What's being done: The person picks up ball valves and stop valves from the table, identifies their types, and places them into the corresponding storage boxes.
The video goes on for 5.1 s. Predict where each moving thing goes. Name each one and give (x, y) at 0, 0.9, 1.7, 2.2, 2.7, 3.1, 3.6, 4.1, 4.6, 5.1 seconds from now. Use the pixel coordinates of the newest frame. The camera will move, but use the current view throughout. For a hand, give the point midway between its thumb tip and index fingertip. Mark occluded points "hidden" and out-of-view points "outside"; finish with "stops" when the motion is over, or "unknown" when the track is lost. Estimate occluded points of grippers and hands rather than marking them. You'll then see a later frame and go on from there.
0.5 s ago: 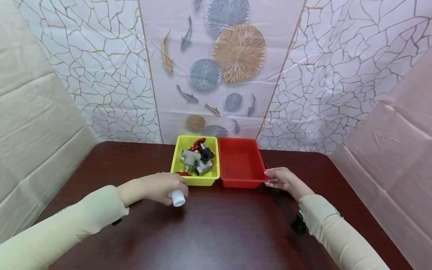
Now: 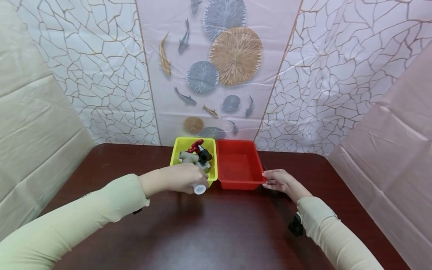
small white plastic ball valve with orange handle: (198, 187) (226, 164) (237, 149) (234, 151) (234, 159) (233, 165) (234, 168) (234, 168) (234, 168) (231, 166)
left hand: (204, 188) (233, 166) (242, 150) (240, 156) unknown
right hand: (264, 173) (265, 173) (265, 174) (265, 174) (265, 174) (265, 173) (265, 174) (265, 174) (265, 172) (272, 170)

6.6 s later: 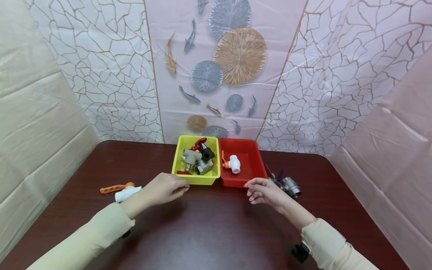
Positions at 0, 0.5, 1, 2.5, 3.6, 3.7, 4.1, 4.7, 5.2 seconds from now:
large white plastic ball valve with long orange handle: (126, 192) (126, 192) (126, 192) (124, 194) (143, 194) (143, 194) (145, 193) (156, 189) (169, 188)
left hand: (192, 189) (165, 186) (126, 177) (112, 158) (112, 162) (113, 162) (119, 160) (133, 156) (143, 157)
right hand: (250, 186) (231, 199) (201, 205) (131, 200) (142, 196) (143, 196) (144, 195) (154, 189) (168, 191)

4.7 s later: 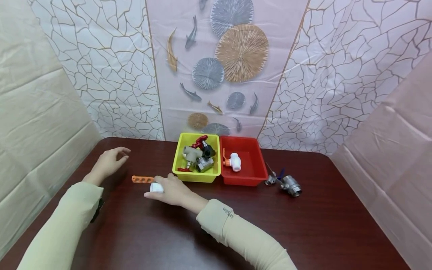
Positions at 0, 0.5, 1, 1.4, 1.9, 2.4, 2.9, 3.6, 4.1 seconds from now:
large white plastic ball valve with long orange handle: (157, 186) (170, 186) (185, 187) (199, 190) (223, 185) (245, 181) (258, 179) (259, 172) (256, 163)
left hand: (135, 153) (144, 154) (157, 156) (169, 162) (184, 168) (207, 176) (225, 177) (232, 167) (231, 168)
right hand: (155, 186) (168, 188) (183, 190) (197, 193) (219, 188) (240, 181) (253, 179) (256, 171) (253, 163)

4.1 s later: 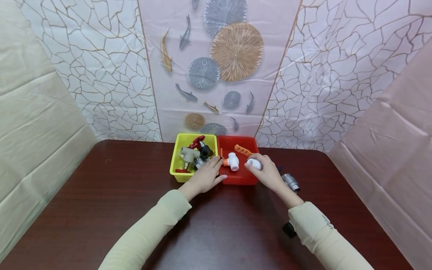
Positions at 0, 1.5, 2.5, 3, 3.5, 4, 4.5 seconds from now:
large white plastic ball valve with long orange handle: (253, 162) (239, 145) (238, 152) (239, 152) (239, 149) (238, 151) (240, 154)
right hand: (250, 162) (241, 145) (241, 150) stops

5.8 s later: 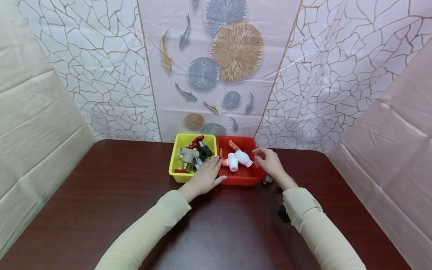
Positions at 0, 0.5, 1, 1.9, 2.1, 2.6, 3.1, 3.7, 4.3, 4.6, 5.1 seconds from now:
large steel ball valve with long gray lever: (290, 185) (290, 185) (290, 185) (290, 185) (290, 185) (290, 184) (290, 188) (290, 189) (293, 186) (291, 184) (270, 171)
left hand: (229, 168) (230, 168) (263, 174) (301, 188) (304, 193) (299, 193) (299, 193) (298, 192) (301, 192) (298, 192) (279, 176)
right hand: (258, 153) (277, 157) (296, 160) (330, 169) (332, 170) (331, 170) (332, 169) (330, 166) (318, 164) (308, 163) (296, 162)

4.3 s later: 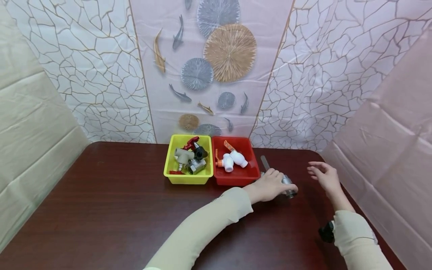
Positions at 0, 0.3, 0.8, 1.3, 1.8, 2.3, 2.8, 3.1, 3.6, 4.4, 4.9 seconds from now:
large steel ball valve with long gray lever: (287, 185) (285, 183) (264, 170) (247, 164) (242, 160) (234, 157) (232, 156) (232, 156) (233, 163) (232, 169) (228, 170)
left hand: (295, 191) (292, 191) (273, 175) (253, 163) (248, 159) (241, 154) (239, 151) (240, 152) (243, 160) (241, 168) (237, 171)
right hand: (311, 164) (302, 162) (290, 161) (285, 161) (272, 163) (261, 166) stops

